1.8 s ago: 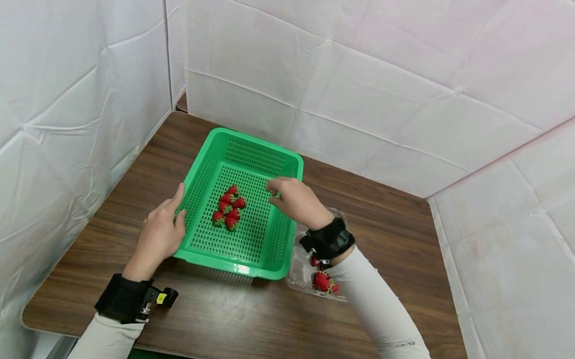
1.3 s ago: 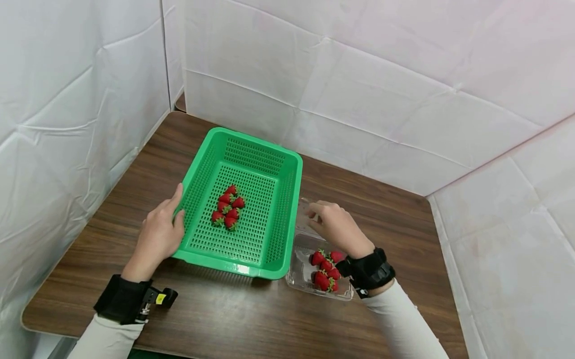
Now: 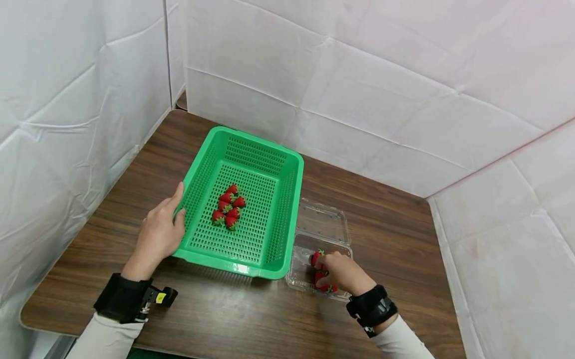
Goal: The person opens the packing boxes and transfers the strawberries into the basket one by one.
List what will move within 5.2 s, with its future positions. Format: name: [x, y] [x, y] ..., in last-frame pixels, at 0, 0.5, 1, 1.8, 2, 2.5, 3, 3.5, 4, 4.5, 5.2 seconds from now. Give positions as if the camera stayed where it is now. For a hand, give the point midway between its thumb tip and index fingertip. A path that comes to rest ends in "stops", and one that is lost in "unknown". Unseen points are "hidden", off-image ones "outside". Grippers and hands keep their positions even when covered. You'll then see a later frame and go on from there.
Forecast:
red strawberry: [323, 283] [323, 282] [322, 278] [325, 270] [323, 265] [318, 257] [309, 235] [290, 215] [278, 206] [263, 193] [255, 189]
right hand: [318, 274] [319, 272] [320, 277] [320, 270] [318, 265] [313, 256] [306, 235] [289, 218] [277, 209] [263, 196] [255, 192]

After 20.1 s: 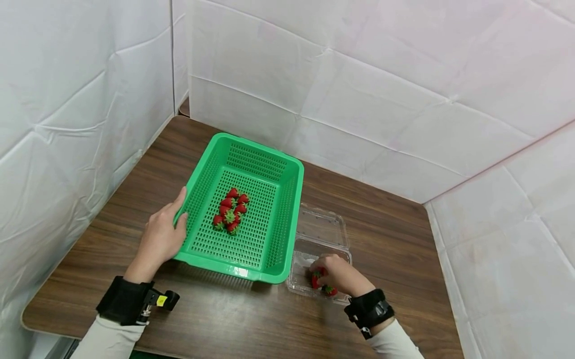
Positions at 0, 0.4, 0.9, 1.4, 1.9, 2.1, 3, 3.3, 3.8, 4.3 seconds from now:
red strawberry: [315, 280] [315, 279] [316, 273] [314, 253] [299, 225] [292, 220] [262, 206] [256, 206] [240, 208] [236, 208]
right hand: [314, 275] [313, 278] [313, 272] [314, 253] [301, 227] [293, 221] [263, 210] [256, 208] [246, 210] [243, 208]

